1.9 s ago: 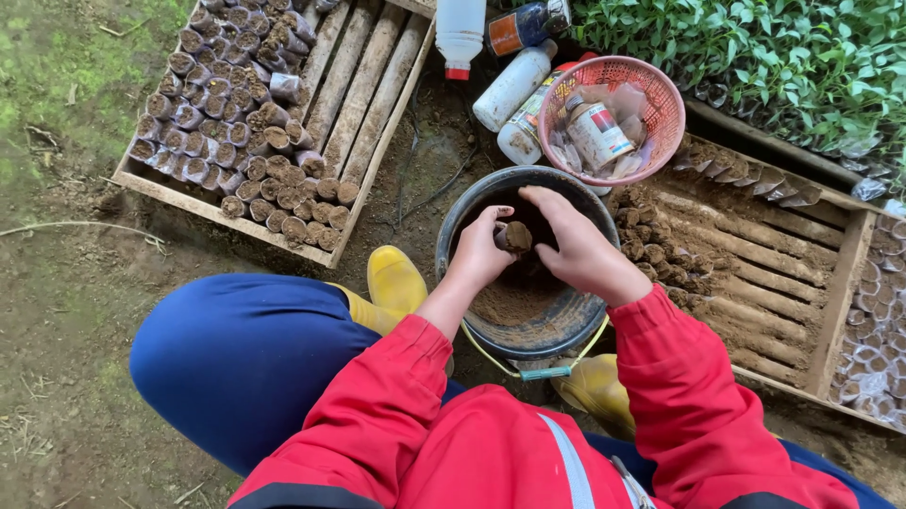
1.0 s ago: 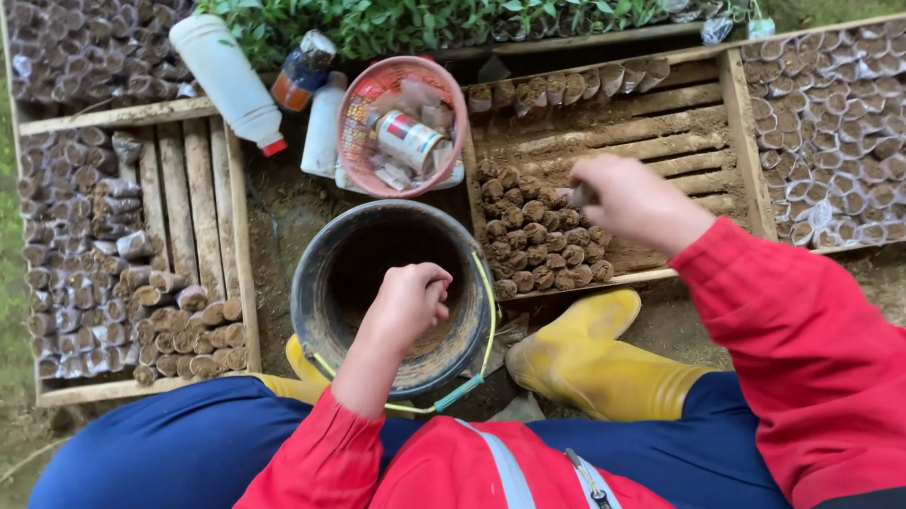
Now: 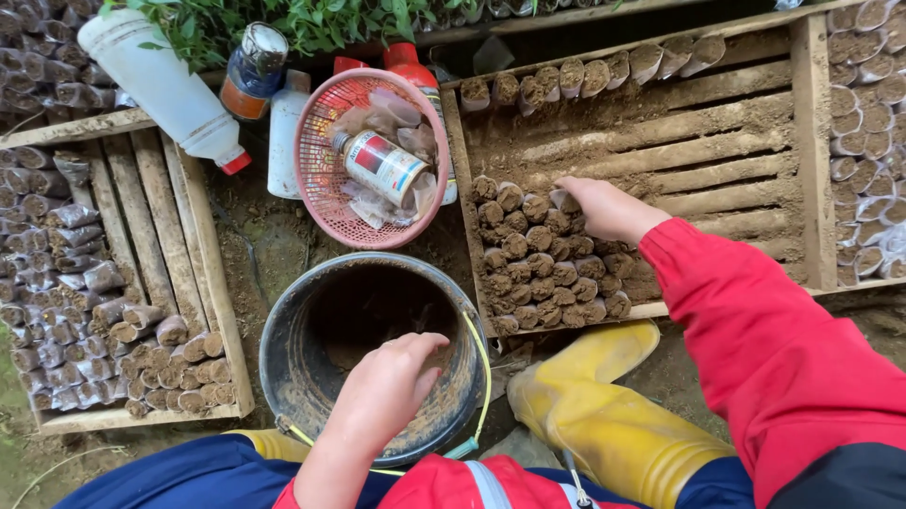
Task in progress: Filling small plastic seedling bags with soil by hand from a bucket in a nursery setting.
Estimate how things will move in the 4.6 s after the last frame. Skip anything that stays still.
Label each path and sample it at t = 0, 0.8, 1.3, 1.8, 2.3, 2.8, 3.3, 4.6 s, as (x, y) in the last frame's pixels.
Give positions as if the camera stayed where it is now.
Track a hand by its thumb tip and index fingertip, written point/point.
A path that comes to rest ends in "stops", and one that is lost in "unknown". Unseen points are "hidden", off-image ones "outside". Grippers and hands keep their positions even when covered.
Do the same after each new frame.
small plastic seedling bag: (565, 201) (565, 222) stops
small plastic seedling bag: hidden hidden (394, 327) (361, 351) (338, 343) (371, 339) (396, 338) (395, 339)
left hand: (434, 377)/(441, 346) (321, 359)/(314, 398) (353, 360)/(356, 335) (346, 361)/(338, 348) (318, 355)/(338, 342) (367, 347)/(365, 343) (382, 347)/(388, 336) (397, 355)/(397, 336)
right hand: (600, 219)/(555, 184) (460, 322)/(455, 323) (401, 332)/(378, 295) (378, 348)/(347, 324) (395, 350)/(387, 336) (455, 363)/(453, 355) (374, 269)/(377, 290) (373, 285)/(387, 325)

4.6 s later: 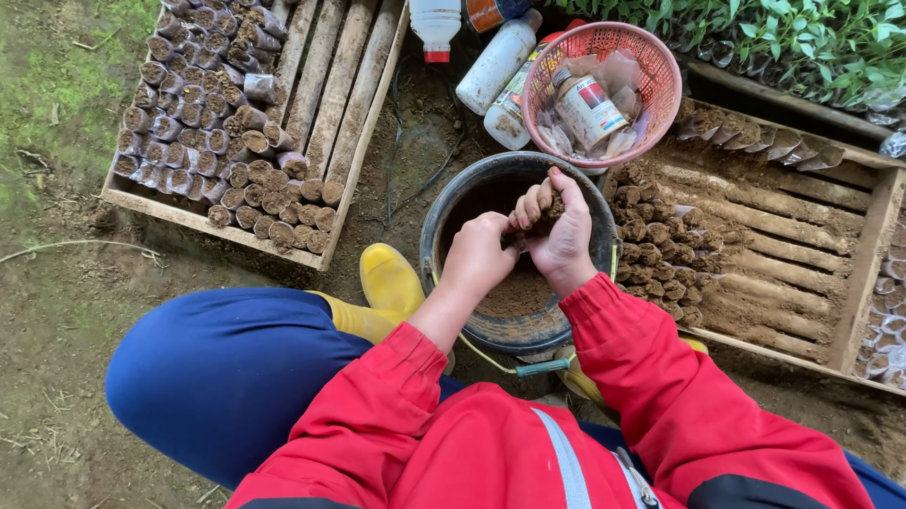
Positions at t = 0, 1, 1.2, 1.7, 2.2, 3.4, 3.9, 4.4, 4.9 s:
small plastic seedling bag: (512, 238) (515, 232) (511, 233) (517, 230) (528, 222) (517, 224) (509, 220) stops
left hand: (510, 250)/(513, 237) (511, 242)/(520, 221) (514, 246)/(521, 226) (512, 240)/(522, 217) (515, 241)/(522, 200) (525, 237)/(529, 208) (519, 237)/(523, 203) (537, 244)/(526, 203) (523, 240)/(520, 211)
right hand: (561, 167)/(552, 206) (555, 168)/(563, 196) (569, 161)/(572, 201) (539, 203)/(546, 196) (534, 222)/(549, 210) (540, 213)/(519, 204) (579, 225)/(523, 221) (518, 311)/(521, 295) (542, 197)/(537, 184)

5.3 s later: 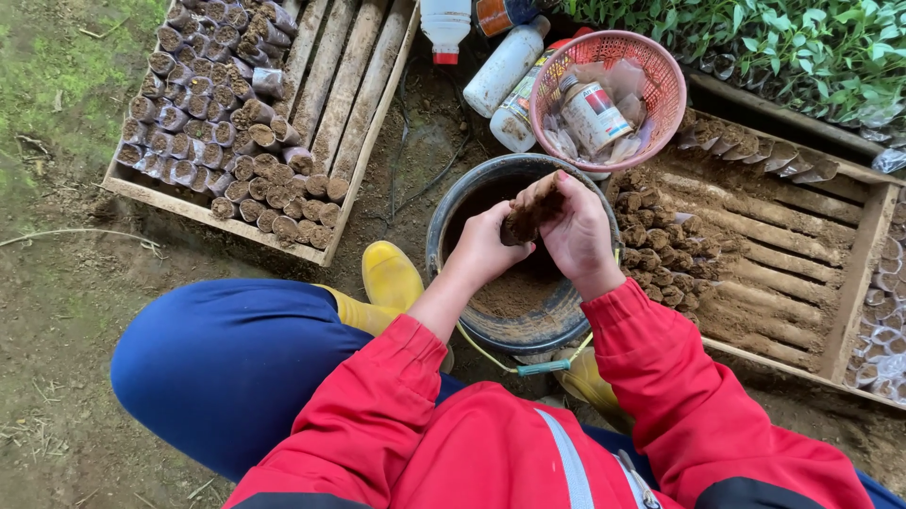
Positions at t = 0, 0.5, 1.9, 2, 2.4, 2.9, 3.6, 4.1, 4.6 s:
small plastic seedling bag: (515, 229) (503, 229) (703, 179) (683, 181) (657, 202) (668, 203) hidden hidden hidden
left hand: (529, 245)/(526, 220) (522, 240)/(510, 199) (527, 268)/(539, 227) (531, 259)/(538, 221) (535, 252)/(545, 216) (534, 230)/(544, 214) (482, 226)/(500, 212) (485, 224)/(494, 214) (475, 227)/(491, 214)
right hand: (567, 172)/(541, 196) (532, 232)/(495, 192) (698, 191)/(698, 178) (688, 191)/(681, 181) (671, 203)/(661, 192) (700, 196)/(677, 193) (509, 253)/(507, 252) (514, 266)/(510, 251) (513, 262)/(503, 244)

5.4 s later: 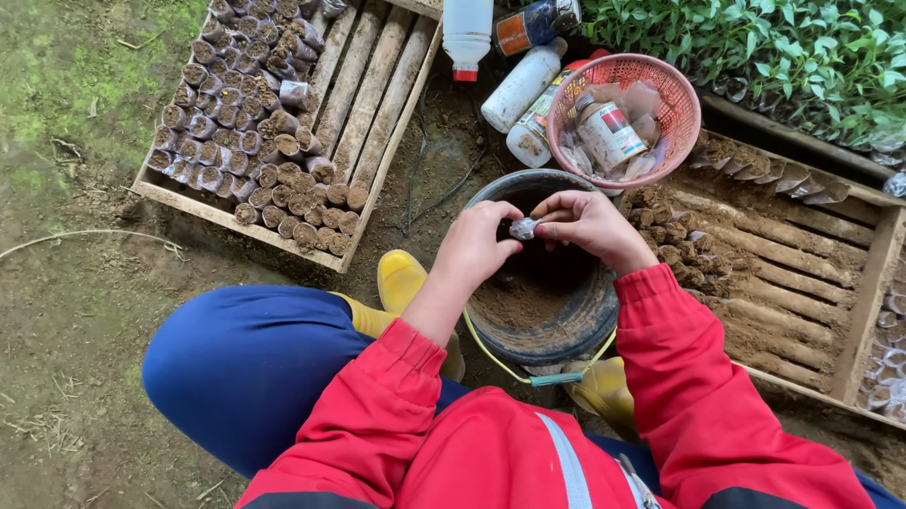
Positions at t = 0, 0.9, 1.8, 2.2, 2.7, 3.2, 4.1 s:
left hand: (517, 247)/(518, 220) (525, 221)/(518, 202) (514, 223)/(517, 216) (503, 218)/(525, 217) (502, 219)/(516, 212) (503, 222)/(517, 221) (516, 244)/(516, 238)
right hand: (540, 234)/(536, 215) (538, 228)/(543, 227) (543, 254)/(534, 237) (538, 230)/(541, 225) (547, 234)/(545, 218) (525, 320)/(524, 306) (585, 168)/(573, 200)

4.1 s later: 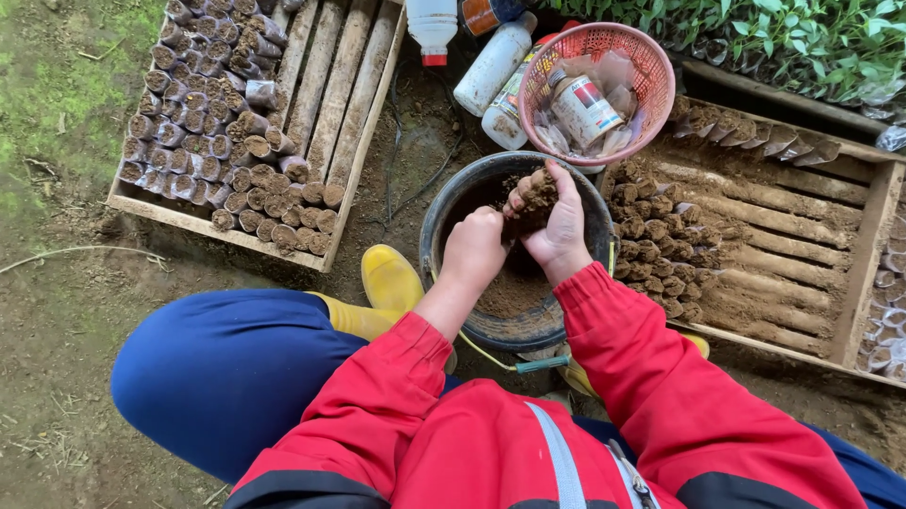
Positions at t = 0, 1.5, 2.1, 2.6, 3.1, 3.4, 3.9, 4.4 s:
left hand: (498, 237)/(499, 231) (504, 231)/(514, 211) (493, 228)/(504, 217) (504, 234)/(512, 214) (513, 241)/(517, 222) (507, 236)/(511, 213) (513, 231)/(519, 210) (520, 236)/(526, 205)
right hand: (558, 156)/(548, 190) (534, 186)/(540, 189) (506, 223)/(515, 217) (550, 156)/(553, 176) (555, 162)/(558, 201) (546, 164)/(554, 182) (516, 221)/(520, 211) (528, 199)/(538, 190)

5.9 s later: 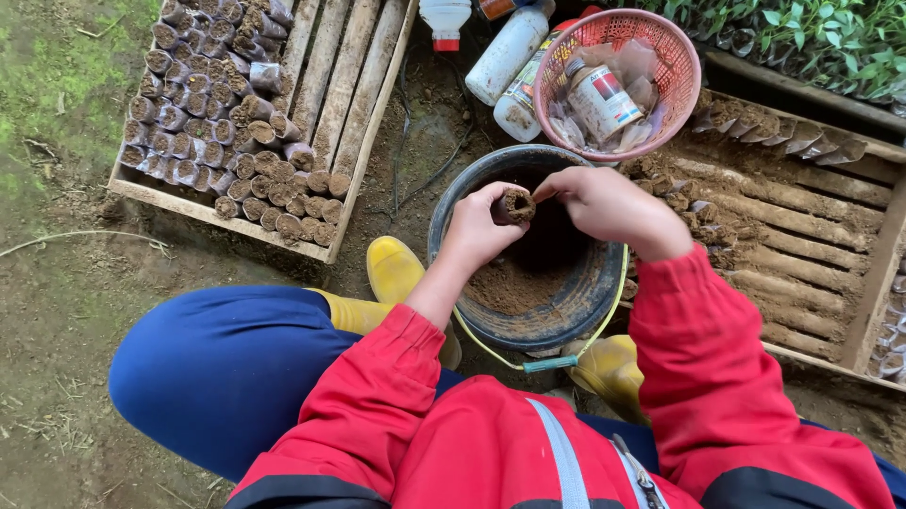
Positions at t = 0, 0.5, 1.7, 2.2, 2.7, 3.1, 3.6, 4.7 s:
small plastic seedling bag: (514, 208) (521, 209) (515, 220) (505, 217) (524, 233) (624, 226) (769, 215) (671, 225)
left hand: (526, 228)/(526, 194) (551, 236)/(538, 191) (517, 239)/(524, 214) (520, 237)/(515, 223) (538, 231)/(523, 210) (503, 288)/(506, 226) (564, 284)/(529, 270) (475, 285)/(486, 257)
right hand: (570, 198)/(539, 199) (509, 307)/(510, 292) (564, 151)/(553, 199) (544, 241)/(501, 195) (546, 270)/(521, 257) (593, 292)/(566, 291) (774, 231)/(751, 213) (687, 242)/(665, 214)

